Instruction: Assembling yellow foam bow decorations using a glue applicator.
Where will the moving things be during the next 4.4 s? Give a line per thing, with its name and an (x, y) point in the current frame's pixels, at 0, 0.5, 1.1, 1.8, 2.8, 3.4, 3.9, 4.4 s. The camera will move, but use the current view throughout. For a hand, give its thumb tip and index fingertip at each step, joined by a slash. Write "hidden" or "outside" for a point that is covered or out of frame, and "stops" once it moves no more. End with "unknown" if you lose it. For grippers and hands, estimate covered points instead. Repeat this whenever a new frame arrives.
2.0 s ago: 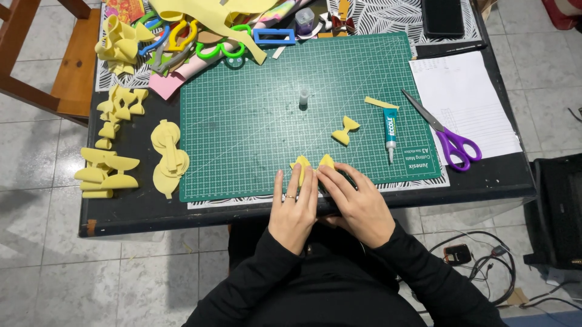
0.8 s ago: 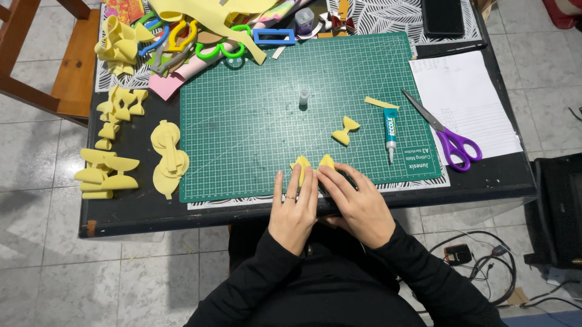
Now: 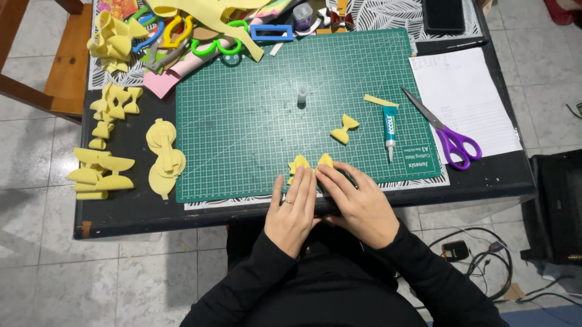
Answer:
teal glue tube: (390, 129) (390, 129) (392, 118) (349, 155) (335, 161) stops
left hand: (322, 218)/(315, 174) (334, 227)/(321, 173) (333, 218)/(323, 171) (332, 207)/(323, 177) (332, 209)/(324, 176) (327, 220)/(325, 178) stops
right hand: (328, 217)/(317, 173) (386, 135)/(404, 116) (394, 128)/(395, 111) (367, 145)/(367, 140) (348, 152)/(349, 154) (351, 152)/(352, 154) (353, 153)/(354, 154) (356, 152)/(357, 154)

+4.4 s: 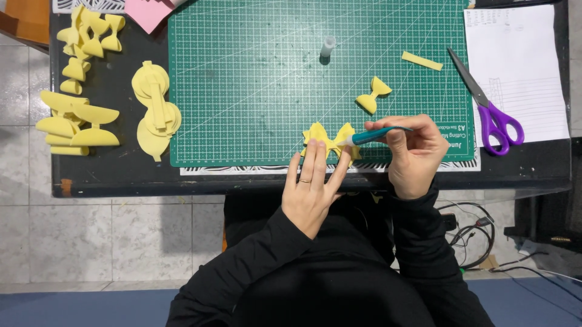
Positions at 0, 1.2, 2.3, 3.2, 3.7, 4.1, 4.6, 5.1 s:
teal glue tube: (371, 135) (420, 110) (433, 106) stops
small yellow foam bow: (374, 94) (374, 94) (339, 143) (335, 143) (335, 144) (337, 142) (336, 141) (333, 139)
left hand: (340, 192)/(349, 150) (336, 194)/(349, 155) (332, 152)/(335, 137) (328, 153)/(328, 146) (333, 149)/(330, 142) (348, 181)/(336, 145) (333, 170)/(341, 145) (324, 164)/(339, 143)
right hand: (394, 126)/(391, 127) (421, 84)/(433, 67) (355, 151)/(356, 137) (350, 153)/(348, 142) (347, 147)/(346, 143) (341, 167)/(342, 141) (336, 185)/(341, 141) (343, 188)/(340, 141)

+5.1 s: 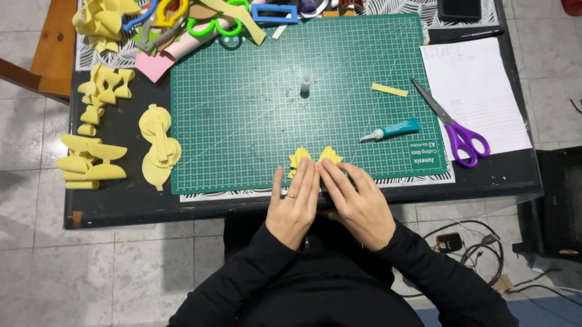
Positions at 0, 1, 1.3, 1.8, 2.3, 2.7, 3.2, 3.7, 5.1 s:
left hand: (308, 185)/(320, 165) (309, 183)/(318, 164) (308, 183)/(319, 164) (307, 184)/(319, 164) (307, 184)/(318, 164) (305, 184)/(319, 164) (305, 185)/(318, 164) (306, 187)/(318, 164) (310, 199)/(317, 163)

